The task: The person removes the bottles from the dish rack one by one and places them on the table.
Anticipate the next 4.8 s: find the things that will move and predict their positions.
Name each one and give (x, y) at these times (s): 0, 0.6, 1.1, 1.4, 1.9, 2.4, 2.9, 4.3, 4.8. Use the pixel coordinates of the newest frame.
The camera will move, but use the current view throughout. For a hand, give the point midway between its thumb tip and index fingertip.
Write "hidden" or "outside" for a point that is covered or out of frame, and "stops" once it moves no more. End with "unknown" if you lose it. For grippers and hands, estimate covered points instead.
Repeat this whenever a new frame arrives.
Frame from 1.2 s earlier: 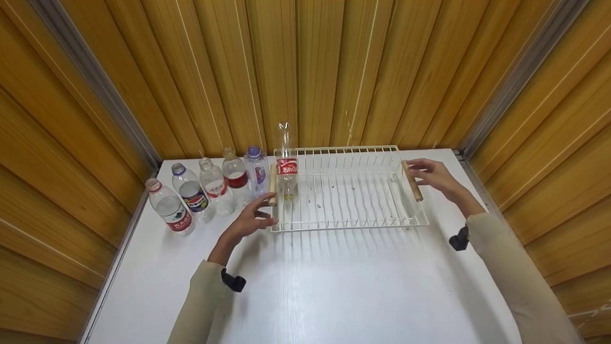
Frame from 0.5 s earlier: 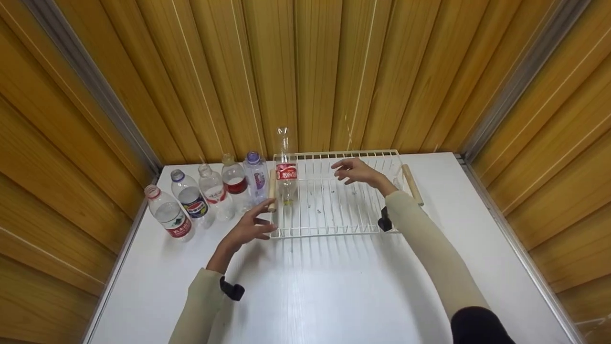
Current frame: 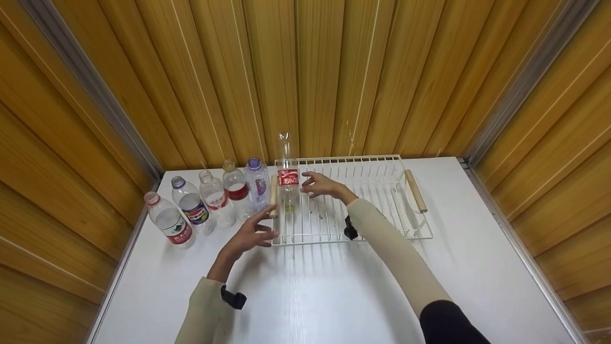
clear Coca-Cola bottle with red label and yellow neck ring: (287, 174) (288, 174) (292, 172) (302, 166) (330, 165) (350, 168) (342, 176) (334, 216) (331, 219)
left hand: (283, 221) (282, 222) (283, 222) (283, 221) (282, 222) (283, 222) (283, 222) (278, 213) (309, 232)
right hand: (308, 185) (296, 186) (300, 188) (307, 183) (337, 181) (360, 186) (363, 189) (361, 207) (359, 210)

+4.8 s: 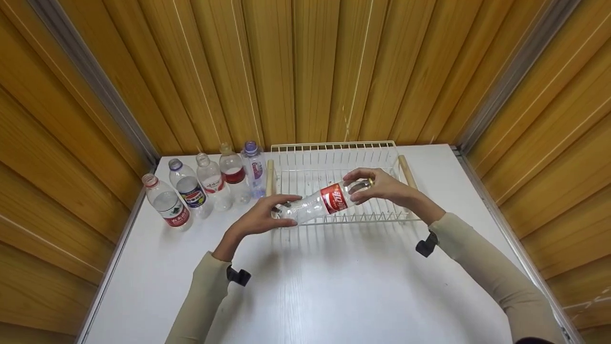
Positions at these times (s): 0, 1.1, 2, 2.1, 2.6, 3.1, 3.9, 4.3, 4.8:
clear Coca-Cola bottle with red label and yellow neck ring: (326, 202) (294, 196) (239, 195) (236, 195) (213, 205) (189, 220) (145, 236) (144, 230) (143, 221)
left hand: (304, 214) (274, 215) (232, 219) (230, 219) (227, 230) (203, 237) (161, 249) (159, 241) (157, 236)
right hand: (352, 194) (391, 178) (421, 178) (422, 179) (419, 186) stops

